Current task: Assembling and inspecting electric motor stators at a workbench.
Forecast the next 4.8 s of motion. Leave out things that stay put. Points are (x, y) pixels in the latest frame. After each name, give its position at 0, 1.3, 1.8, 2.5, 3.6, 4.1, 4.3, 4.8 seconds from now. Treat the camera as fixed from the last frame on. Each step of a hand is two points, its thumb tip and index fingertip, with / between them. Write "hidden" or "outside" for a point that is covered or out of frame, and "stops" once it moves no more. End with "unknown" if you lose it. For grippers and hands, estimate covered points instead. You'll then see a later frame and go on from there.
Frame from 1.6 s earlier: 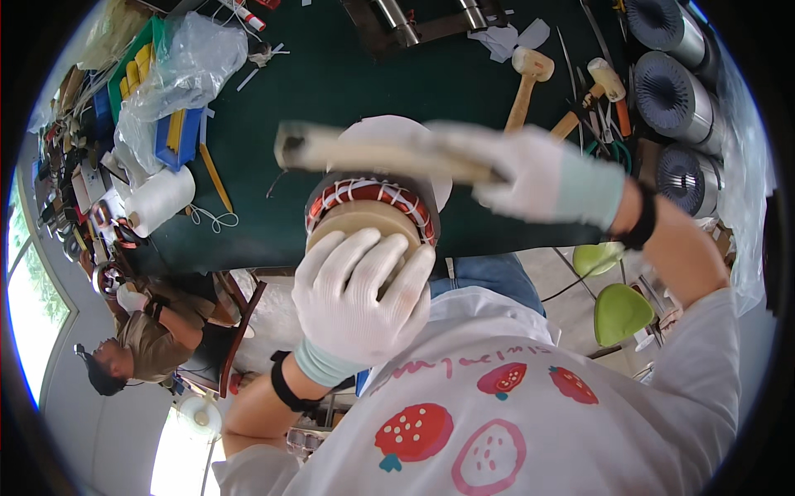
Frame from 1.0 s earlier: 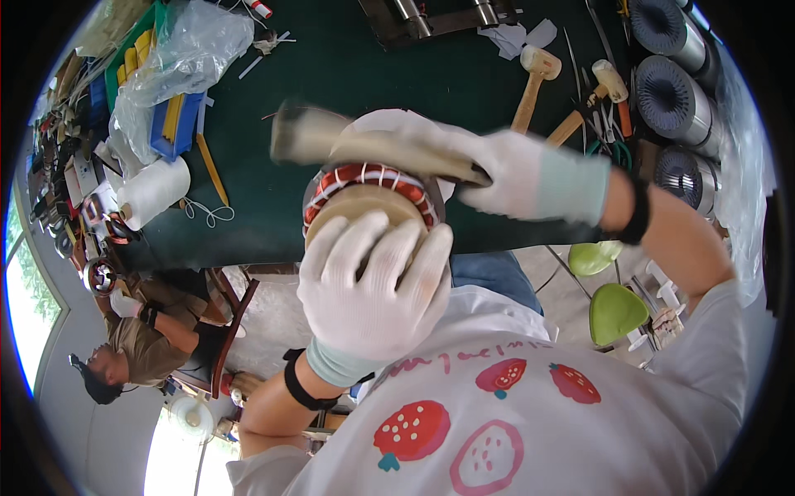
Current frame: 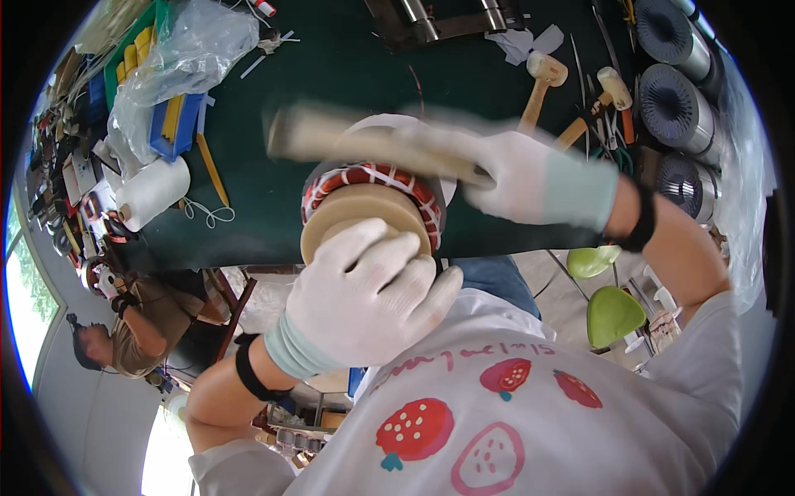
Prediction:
stator with laced copper windings: (373, 184) (390, 159) (392, 157) (401, 172) (448, 192) stops
beige stepped forming plug: (365, 223) (380, 207) (380, 206) (393, 222) (416, 243) stops
flat wooden paddle with black tape: (385, 144) (452, 23) (421, 101) (438, 62) (627, 72) stops
thin metal pick with black handle: hidden hidden hidden hidden (619, 152) (607, 157) (594, 187) (557, 188)
left hand: (406, 294)/(437, 281) (414, 273)/(445, 264) (424, 259)/(451, 238) (440, 289)/(463, 270) (414, 269)/(429, 234) (409, 273)/(428, 236) (408, 274)/(431, 241) (399, 276)/(424, 239)
right hand: (496, 145)/(448, 110) (518, 128)/(470, 83) (531, 125)/(489, 62) (530, 140)/(504, 49) (621, 151)/(622, 127) (620, 183)/(625, 174) (599, 215)/(594, 200) (612, 175)/(577, 183)

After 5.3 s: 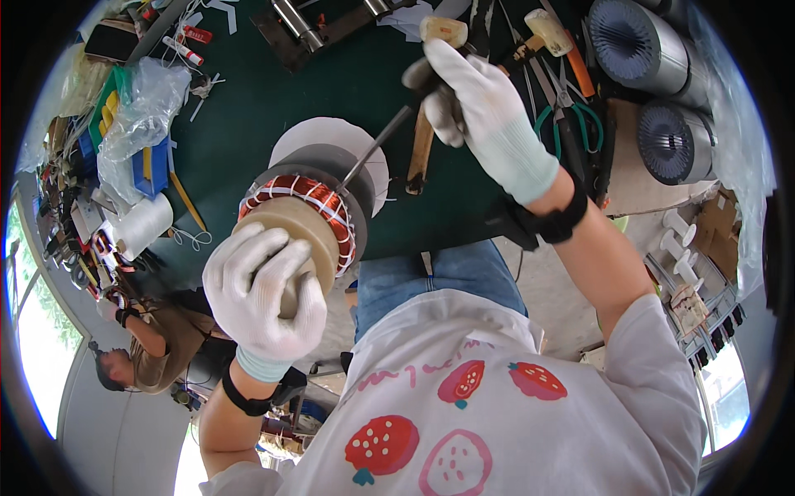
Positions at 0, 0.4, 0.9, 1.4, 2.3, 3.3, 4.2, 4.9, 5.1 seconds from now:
stator with laced copper windings: (308, 196) (308, 196) (306, 192) (304, 193) (307, 197) (315, 195) (308, 199) (292, 202) (286, 205)
beige stepped forming plug: (288, 242) (287, 241) (284, 239) (281, 239) (286, 245) (289, 248) (285, 251) (265, 246) (250, 255)
thin metal pick with black handle: (400, 118) (404, 99) (410, 103) (399, 95) (289, 105) (503, 43) (350, 115) stops
mallet with black-taped handle: (524, 52) (524, 52) (524, 52) (524, 52) (524, 52) (524, 52) (524, 52) (518, 86) (512, 81)
left hand: (298, 275)/(302, 248) (299, 273)/(303, 250) (305, 271)/(310, 256) (301, 285)/(313, 265) (295, 279)/(306, 264) (294, 278)/(304, 260) (294, 281)/(300, 264) (312, 272)/(311, 258) (321, 270)/(312, 256)
right hand: (438, 44)/(414, 92) (445, 25)/(422, 66) (461, 23)/(428, 69) (464, 19)/(428, 57) (246, 44)/(277, 76) (531, 64)/(546, 47) (466, 97)/(519, 60) (527, 98)/(510, 104) (522, 92)/(505, 95)

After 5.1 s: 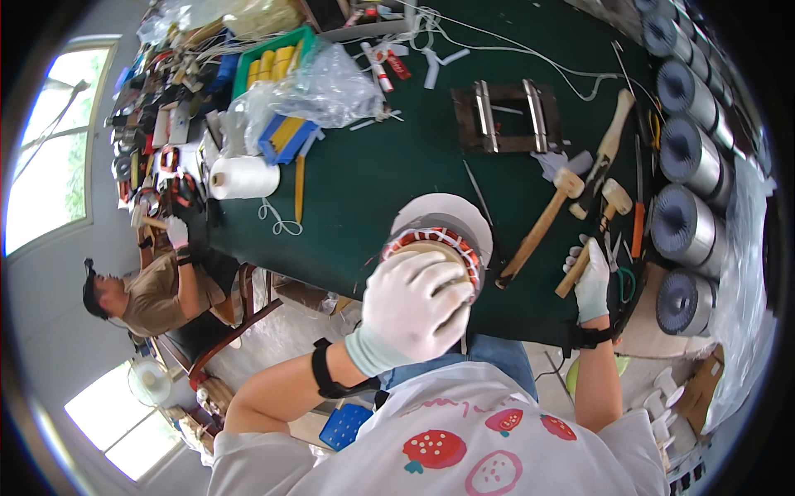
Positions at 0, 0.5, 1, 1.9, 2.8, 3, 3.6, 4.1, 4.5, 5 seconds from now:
beige stepped forming plug: (429, 268) (432, 264) (422, 271) (400, 278) stops
mallet with black-taped handle: (596, 233) (582, 263) (588, 273) (632, 334) (526, 277) (572, 234) (565, 224) (532, 262) (523, 284) (573, 290)
dark flat wooden stick: (632, 306) (632, 306) (632, 306) (617, 290) (398, 188) (394, 188) (389, 215) (389, 201) (389, 199) (387, 216)
left hand: (458, 303)/(467, 291) (467, 304)/(473, 289) (443, 293)/(456, 283) (478, 349)/(501, 313) (446, 212)/(443, 181) (445, 213)/(443, 181) (447, 234)/(449, 211) (465, 243)/(472, 218) (476, 263)/(485, 242) (482, 288)/(500, 279)
right hand: (594, 240)/(581, 238) (571, 262)/(567, 270) (556, 273)/(559, 277) (592, 328)/(602, 325) (513, 319)/(517, 298) (562, 267)/(571, 226) (567, 256)/(557, 230) (545, 298)/(542, 248) (531, 321)/(537, 276) (558, 325)/(577, 285)

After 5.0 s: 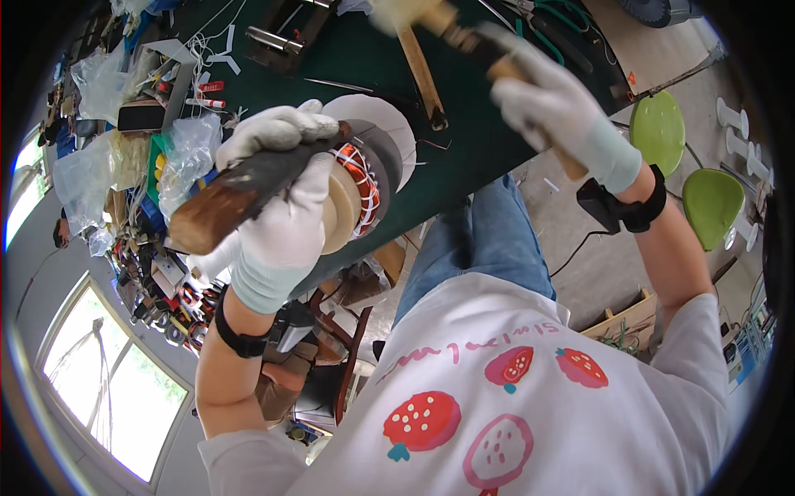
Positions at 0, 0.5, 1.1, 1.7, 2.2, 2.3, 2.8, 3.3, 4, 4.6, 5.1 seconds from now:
stator with laced copper windings: (355, 171) (355, 171) (355, 171) (342, 169) (331, 167) (329, 167) (324, 165) (322, 150) (320, 141) (311, 136) (294, 142)
beige stepped forming plug: (333, 211) (333, 211) (333, 211) (319, 200) (308, 198) (307, 199) (307, 198) (312, 186) (314, 182) (308, 186) (300, 186)
mallet with black-taped handle: (484, 56) (539, 87) (464, 125) outside stops
mallet with plain wooden handle: (419, 60) (419, 60) (419, 60) (419, 60) (419, 60) (419, 60) (427, 48) (418, 31) (425, 34) (420, 34) (416, 47)
dark flat wooden stick: (255, 184) (270, 190) (544, 172) outside stops
left hand: (320, 153)/(285, 132) (353, 178)/(324, 152) (514, 212)/(503, 162) (317, 206)/(304, 191) (304, 197)/(294, 180) (304, 199)/(296, 182) (310, 211)/(307, 191) (327, 224)/(323, 193) (339, 216)/(342, 192) (331, 199)/(264, 160) (328, 224)/(258, 172)
right hand: (502, 101)/(482, 47) (512, 135)/(514, 78) (484, 221)/(495, 120) (448, 48)/(435, 21) (426, 44)/(411, 27) (431, 57)/(418, 39) (429, 67)/(424, 16) (444, 71)/(419, 53) (440, 100)/(425, 104) (458, 59)/(440, 31) (468, 84)/(448, 59)

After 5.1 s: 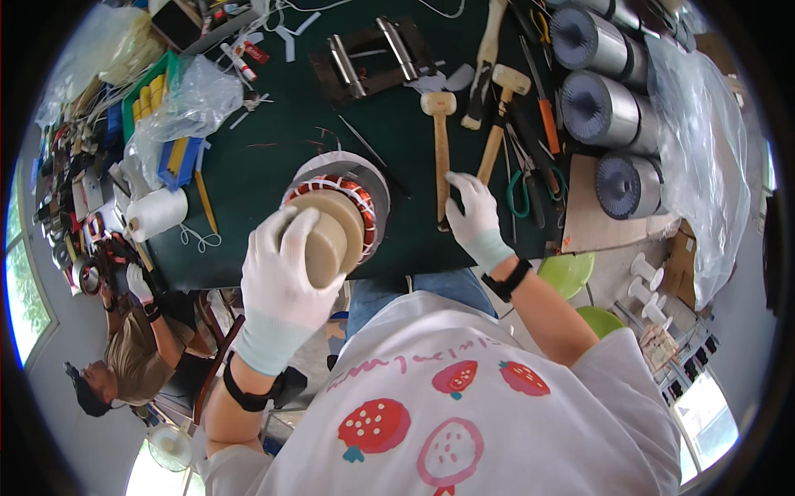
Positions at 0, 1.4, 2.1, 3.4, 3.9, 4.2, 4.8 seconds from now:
stator with laced copper windings: (338, 201) (332, 215) (342, 222) (331, 234) (324, 231) (322, 228) (321, 219)
beige stepped forming plug: (320, 236) (178, 234) stops
green-handled scissors: (528, 171) (524, 166) (550, 172) (430, 195) (401, 225) (388, 231) (424, 199)
left hand: (326, 274)/(305, 214) (312, 209)/(287, 182) (313, 204)/(296, 178) (317, 199)/(299, 146) (283, 212)/(274, 193) (290, 204)/(288, 185) (286, 206)/(257, 181)
right hand: (455, 201)/(453, 176) (513, 185)/(532, 162) (553, 194)/(557, 163) (415, 205)/(422, 186) (391, 245)/(397, 208) (374, 245)/(387, 218) (404, 212)/(417, 191)

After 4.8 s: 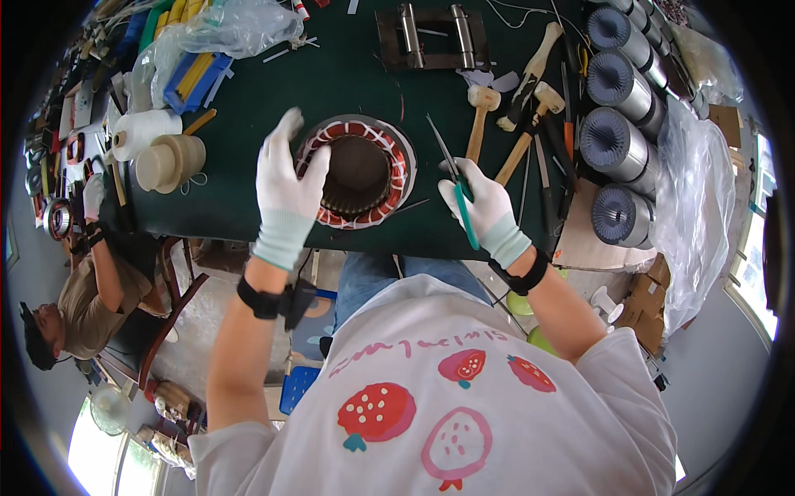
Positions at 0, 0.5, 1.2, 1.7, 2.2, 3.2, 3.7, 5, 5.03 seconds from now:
beige stepped forming plug: (169, 162) (169, 162) (169, 162) (169, 162) (169, 162) (127, 36) (134, 22) stops
green-handled scissors: (456, 180) (431, 197) (448, 174) (435, 156) (492, 169) (526, 140) stops
left hand: (318, 150)/(295, 113) (320, 151)/(314, 125) (325, 151)/(321, 124) (324, 150)/(321, 126) (236, 244)/(224, 225) (127, 43)/(108, 29) (187, 63)/(182, 31) (312, 261)/(310, 238) (310, 261)/(308, 244)
right hand: (438, 186)/(449, 171) (417, 200)/(442, 198) (435, 185)/(454, 189) (418, 161)/(425, 143) (478, 158)/(486, 143) (452, 299)/(450, 292) (411, 306)/(412, 298) (385, 273)/(384, 269) (380, 273)/(379, 268)

